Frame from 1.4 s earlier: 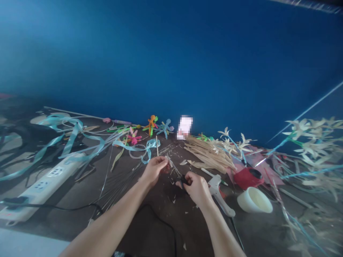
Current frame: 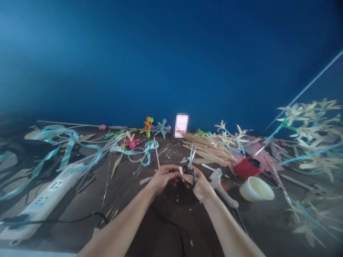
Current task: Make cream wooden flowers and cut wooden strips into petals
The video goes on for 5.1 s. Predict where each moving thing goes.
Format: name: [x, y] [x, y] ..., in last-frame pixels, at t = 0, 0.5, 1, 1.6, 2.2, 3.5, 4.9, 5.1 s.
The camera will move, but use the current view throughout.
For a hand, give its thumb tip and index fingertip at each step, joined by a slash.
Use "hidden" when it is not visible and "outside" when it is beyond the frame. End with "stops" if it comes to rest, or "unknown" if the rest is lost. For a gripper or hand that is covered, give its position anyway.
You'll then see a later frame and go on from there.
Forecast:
black-handled scissors: [191, 168] [189, 170] [190, 171] [187, 176] [190, 170] [181, 177] stops
small cream petal piece: [181, 171] [180, 175] [181, 174] [179, 172] [180, 172] [168, 161] stops
left hand: [180, 174]/[182, 171] [182, 176]/[184, 175] [183, 178]/[181, 177] [179, 173]/[178, 174] [178, 172]/[177, 173] [167, 163]/[167, 165] stops
right hand: [184, 175]/[186, 173] [185, 181]/[184, 176] [186, 181]/[185, 177] [179, 178]/[184, 173] [182, 175]/[185, 172] [177, 184]/[186, 183] stops

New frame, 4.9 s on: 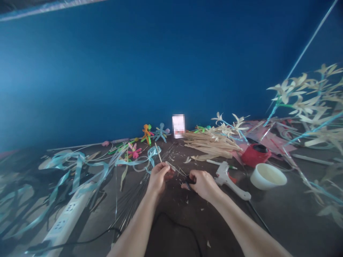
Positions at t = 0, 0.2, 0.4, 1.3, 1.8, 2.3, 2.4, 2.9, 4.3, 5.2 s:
black-handled scissors: [186, 178] [186, 179] [186, 179] [190, 178] [186, 187] [183, 200] [182, 201] [187, 205] stops
small cream petal piece: [171, 166] [171, 167] [170, 167] [169, 168] [154, 163] [154, 164] [153, 164] [154, 161] [179, 164] [177, 163]
thin wooden stick: [159, 153] [159, 153] [159, 153] [159, 153] [159, 153] [159, 153] [159, 153] hidden [171, 149] [169, 160]
left hand: [170, 167]/[170, 169] [170, 167]/[169, 169] [170, 167]/[169, 168] [168, 166]/[169, 168] [155, 161]/[152, 161] [154, 160]/[153, 162] [153, 160]/[152, 162] [157, 161]/[156, 161] [178, 170]/[179, 169] [177, 169]/[177, 170]
right hand: [184, 186]/[193, 183] [184, 186]/[194, 184] [184, 187]/[194, 184] [185, 181]/[189, 183] [182, 203]/[188, 190] [189, 213]/[187, 200] [193, 214]/[188, 200] unknown

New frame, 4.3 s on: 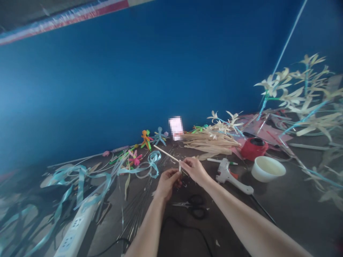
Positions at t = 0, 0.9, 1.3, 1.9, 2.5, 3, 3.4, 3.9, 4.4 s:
small cream petal piece: [180, 167] [178, 165] [179, 167] [182, 170] [178, 165] [180, 170] [177, 164] [181, 166] [168, 163]
thin wooden stick: [168, 155] [167, 166] [168, 166] [170, 159] [166, 164] [167, 165] [188, 145] [172, 156] [178, 157]
left hand: [180, 173]/[181, 172] [178, 172]/[179, 173] [179, 175]/[179, 175] [180, 174]/[181, 175] [178, 171]/[179, 173] [180, 174]/[181, 174] [177, 170]/[179, 173] [181, 172]/[184, 174] [168, 167]/[168, 163]
right hand: [182, 163]/[182, 169] [180, 169]/[188, 176] [181, 170]/[186, 177] [185, 166]/[190, 174] [180, 172]/[183, 175] [182, 168]/[187, 177] [193, 154]/[193, 161] [182, 169]/[183, 172] [195, 161]/[198, 161]

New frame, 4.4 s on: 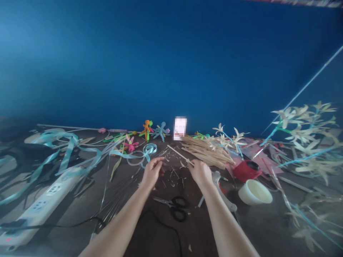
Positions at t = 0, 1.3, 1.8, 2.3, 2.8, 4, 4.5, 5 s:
thin wooden stick: [180, 155] [172, 154] [163, 161] [162, 160] [171, 165] [175, 165] stops
wide cream wooden strip: hidden hidden hidden hidden hidden [203, 163] [177, 164] [171, 159]
left hand: [163, 162]/[164, 159] [171, 174]/[173, 170] [135, 152]/[116, 149] [160, 158]/[157, 153] [164, 162]/[163, 161] [167, 166]/[168, 162] [168, 170]/[166, 156] [168, 166]/[171, 166]
right hand: [190, 164]/[191, 166] [176, 171]/[175, 175] [170, 173]/[172, 175] [174, 170]/[172, 173] [192, 160]/[189, 159] [209, 161]/[205, 159] [189, 164]/[184, 167] [173, 169]/[175, 165]

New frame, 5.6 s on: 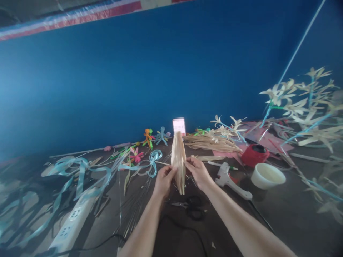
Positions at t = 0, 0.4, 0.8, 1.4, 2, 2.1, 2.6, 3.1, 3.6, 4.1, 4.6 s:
wide cream wooden strip: [178, 161] [168, 157] [166, 158] [163, 158] [158, 158] [160, 158] [161, 158] [164, 160] [162, 160] [159, 169] [159, 170]
left hand: [176, 169]/[177, 170] [171, 166]/[172, 168] [165, 165]/[167, 164] [161, 166]/[163, 170] [159, 165]/[162, 165] [163, 164]/[165, 163] [173, 167]/[174, 168] [174, 168]/[174, 169] [172, 167]/[173, 169] [159, 165]/[158, 165] [150, 164]/[149, 163]
right hand: [185, 162]/[184, 164] [178, 177]/[178, 175] [179, 173]/[180, 178] [174, 182]/[175, 187] [175, 180]/[175, 186] [176, 178]/[176, 185] [178, 178]/[178, 180] [177, 173]/[179, 179] [175, 181]/[177, 182] [181, 174]/[181, 177] [184, 167]/[184, 171]

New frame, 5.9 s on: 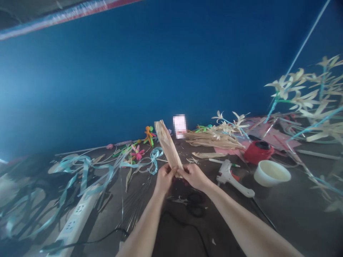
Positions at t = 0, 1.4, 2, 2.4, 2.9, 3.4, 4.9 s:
wide cream wooden strip: [169, 148] [174, 147] [170, 145] [171, 144] [173, 143] [175, 142] [203, 136]
left hand: [178, 168]/[178, 168] [178, 167]/[179, 175] [178, 169]/[180, 174] [181, 170]/[181, 173] [179, 167]/[177, 173] [178, 167]/[179, 177] unknown
right hand: [178, 172]/[180, 176] [183, 165]/[184, 171] [180, 168]/[182, 176] [180, 169]/[185, 176] [181, 166]/[187, 174] [181, 171]/[183, 177] [191, 159]/[196, 165]

